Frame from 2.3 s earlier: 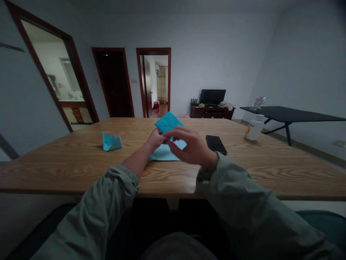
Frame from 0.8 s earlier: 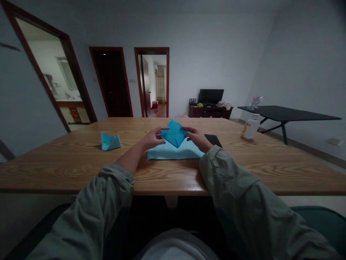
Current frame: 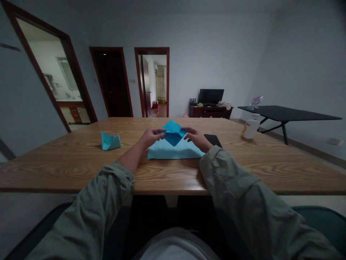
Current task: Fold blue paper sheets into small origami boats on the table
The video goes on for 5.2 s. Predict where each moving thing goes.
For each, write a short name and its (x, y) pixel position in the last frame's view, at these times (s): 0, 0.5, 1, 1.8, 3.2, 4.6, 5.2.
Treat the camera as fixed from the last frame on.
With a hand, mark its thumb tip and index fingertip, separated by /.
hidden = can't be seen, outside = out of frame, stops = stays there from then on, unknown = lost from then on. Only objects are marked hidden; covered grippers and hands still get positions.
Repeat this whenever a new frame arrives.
left hand: (166, 134)/(166, 131) (166, 132)/(164, 134) (171, 135)/(169, 130) (171, 131)/(171, 129) (171, 141)/(175, 139) (171, 134)/(169, 131) (176, 131)/(174, 125)
right hand: (185, 136)/(181, 129) (182, 133)/(181, 135) (177, 135)/(176, 130) (174, 134)/(174, 132) (179, 133)/(178, 131) (176, 137)/(173, 128) (174, 133)/(169, 134)

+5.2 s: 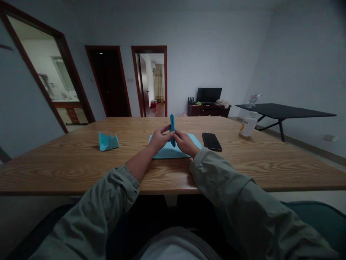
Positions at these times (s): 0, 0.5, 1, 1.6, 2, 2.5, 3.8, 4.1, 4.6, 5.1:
bright blue folded origami paper: (172, 130) (171, 131) (170, 133) (173, 133) (170, 132) (171, 135) (170, 139) (171, 140) (169, 146) (169, 145)
left hand: (175, 132)/(172, 126) (170, 134)/(169, 123) (166, 132)/(169, 125) (167, 132)/(170, 128) (166, 132)/(166, 125) (170, 129)/(167, 125) (171, 142)/(171, 139) (170, 141)/(170, 137) (160, 146)/(166, 143) (157, 145)/(165, 143)
right hand: (172, 133)/(168, 134) (171, 136)/(170, 125) (174, 133)/(172, 127) (172, 130)/(172, 131) (177, 133)/(172, 124) (177, 135)/(171, 124) (172, 139)/(171, 136) (172, 139)/(171, 137) (179, 143)/(175, 141) (182, 141)/(178, 141)

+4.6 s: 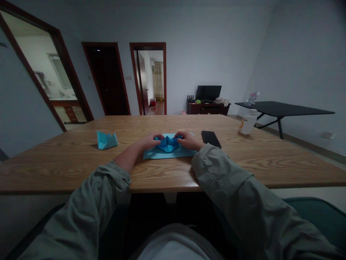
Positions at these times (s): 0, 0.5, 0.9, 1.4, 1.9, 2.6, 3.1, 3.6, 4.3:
left hand: (159, 143)/(165, 140) (156, 143)/(164, 141) (155, 143)/(163, 142) (167, 149)/(166, 145) (169, 151)/(167, 147) (169, 147)/(167, 146) stops
right hand: (178, 140)/(174, 139) (181, 138)/(177, 139) (180, 138)/(176, 139) (174, 148)/(171, 140) (173, 150)/(172, 141) (173, 148)/(174, 148) stops

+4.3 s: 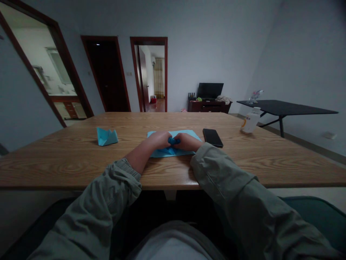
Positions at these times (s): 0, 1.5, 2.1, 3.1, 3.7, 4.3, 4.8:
bright blue folded origami paper: (172, 142) (174, 123) (176, 125) (141, 130) (128, 126) (122, 128) (122, 128)
light blue paper sheet: (173, 151) (173, 151) (173, 151) (173, 151) (173, 151) (172, 144) (171, 148)
left hand: (169, 145)/(170, 143) (176, 127)/(177, 121) (177, 129)/(178, 123) (141, 125)/(140, 120) (133, 129)/(132, 123) (152, 128)/(148, 126) (154, 125)/(155, 134)
right hand: (173, 146)/(175, 146) (184, 114)/(171, 115) (188, 113)/(177, 111) (182, 119)/(176, 120) (168, 140)/(166, 138) (186, 131)/(186, 132) (184, 136)/(186, 136)

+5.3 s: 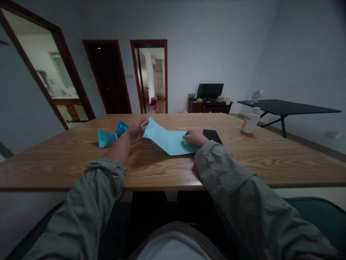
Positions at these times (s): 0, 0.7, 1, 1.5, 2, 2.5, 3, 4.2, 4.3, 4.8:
light blue paper sheet: (170, 141) (176, 142) (176, 144) (177, 144) (177, 144) (178, 144) (178, 143) (173, 129) (171, 126) (172, 135)
right hand: (183, 138)/(186, 137) (180, 139)/(180, 136) (179, 143)/(178, 138) (179, 144)/(178, 139) (179, 136)/(179, 134) (181, 134)/(181, 136) (184, 133)/(184, 135) (187, 128)/(182, 125) (185, 127)/(182, 126) (184, 128)/(182, 127)

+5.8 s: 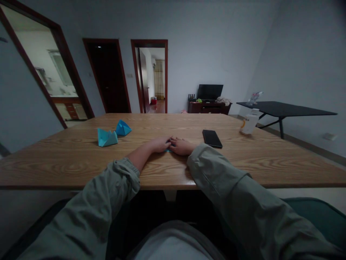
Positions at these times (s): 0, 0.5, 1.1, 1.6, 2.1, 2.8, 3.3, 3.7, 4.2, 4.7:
light blue paper sheet: (168, 149) (167, 145) (167, 141) (170, 130) (167, 144) stops
left hand: (170, 144)/(173, 137) (158, 145)/(165, 140) (166, 134)/(166, 136) (160, 127)/(157, 121) (157, 136)/(157, 135) (166, 150)/(167, 144) (166, 149)/(167, 144) (165, 150)/(168, 143) (166, 148)/(169, 144) (167, 154)/(170, 145)
right hand: (168, 147)/(167, 140) (168, 154)/(172, 138) (167, 145)/(168, 141) (182, 123)/(181, 129) (181, 139)/(182, 139) (182, 141)/(181, 137) (180, 139)/(179, 137) (175, 144)/(171, 139) (171, 151)/(167, 144) (170, 154)/(166, 144)

